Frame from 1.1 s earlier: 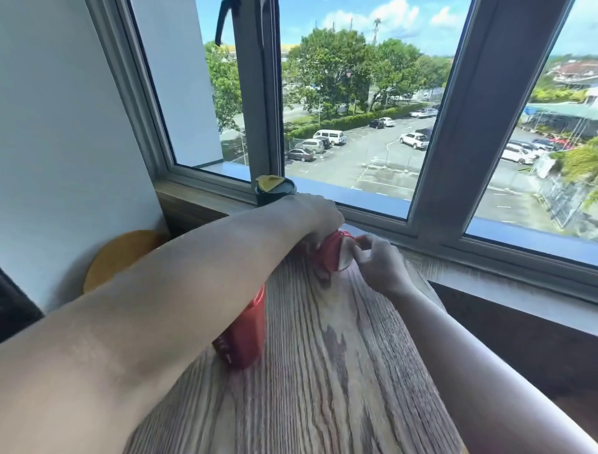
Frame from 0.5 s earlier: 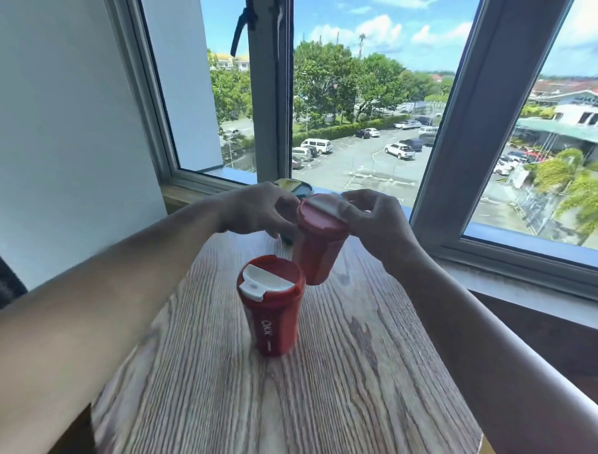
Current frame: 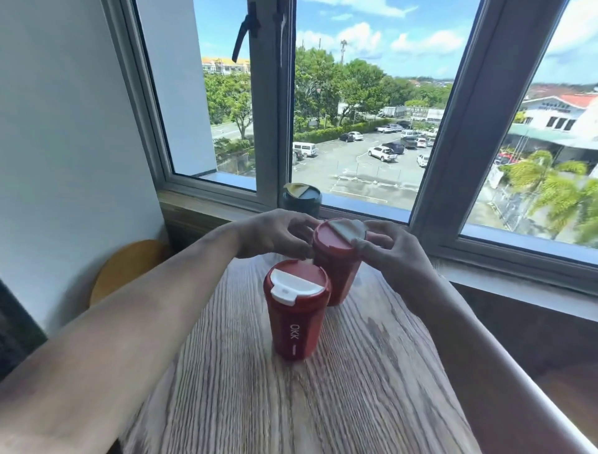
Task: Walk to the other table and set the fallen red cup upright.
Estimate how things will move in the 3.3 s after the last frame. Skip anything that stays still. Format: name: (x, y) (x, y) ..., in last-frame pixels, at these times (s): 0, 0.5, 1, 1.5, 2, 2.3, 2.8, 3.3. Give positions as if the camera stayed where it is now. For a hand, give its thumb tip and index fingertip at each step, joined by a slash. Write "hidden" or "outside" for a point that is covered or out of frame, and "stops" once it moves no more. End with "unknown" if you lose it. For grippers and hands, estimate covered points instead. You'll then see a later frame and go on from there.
red cup with white lid flap: (336, 261) (347, 276) (345, 286) stops
dark green cup with yellow lid flap: (301, 205) (301, 205) (301, 205) (301, 205) (303, 213) (299, 212) (294, 242) (294, 251)
left hand: (315, 254)/(328, 234) (327, 260)/(336, 247) (317, 262)/(328, 252) (295, 203)/(294, 201) (299, 187)/(290, 203) (293, 189)/(290, 204) (280, 217)/(278, 244) (284, 225)/(276, 251)
right hand: (353, 240)/(359, 227) (353, 264)/(372, 238) (352, 271)/(368, 246) (353, 198)/(350, 214) (318, 197)/(318, 208) (325, 196)/(317, 204) (325, 218)/(317, 231) (326, 232)/(323, 249)

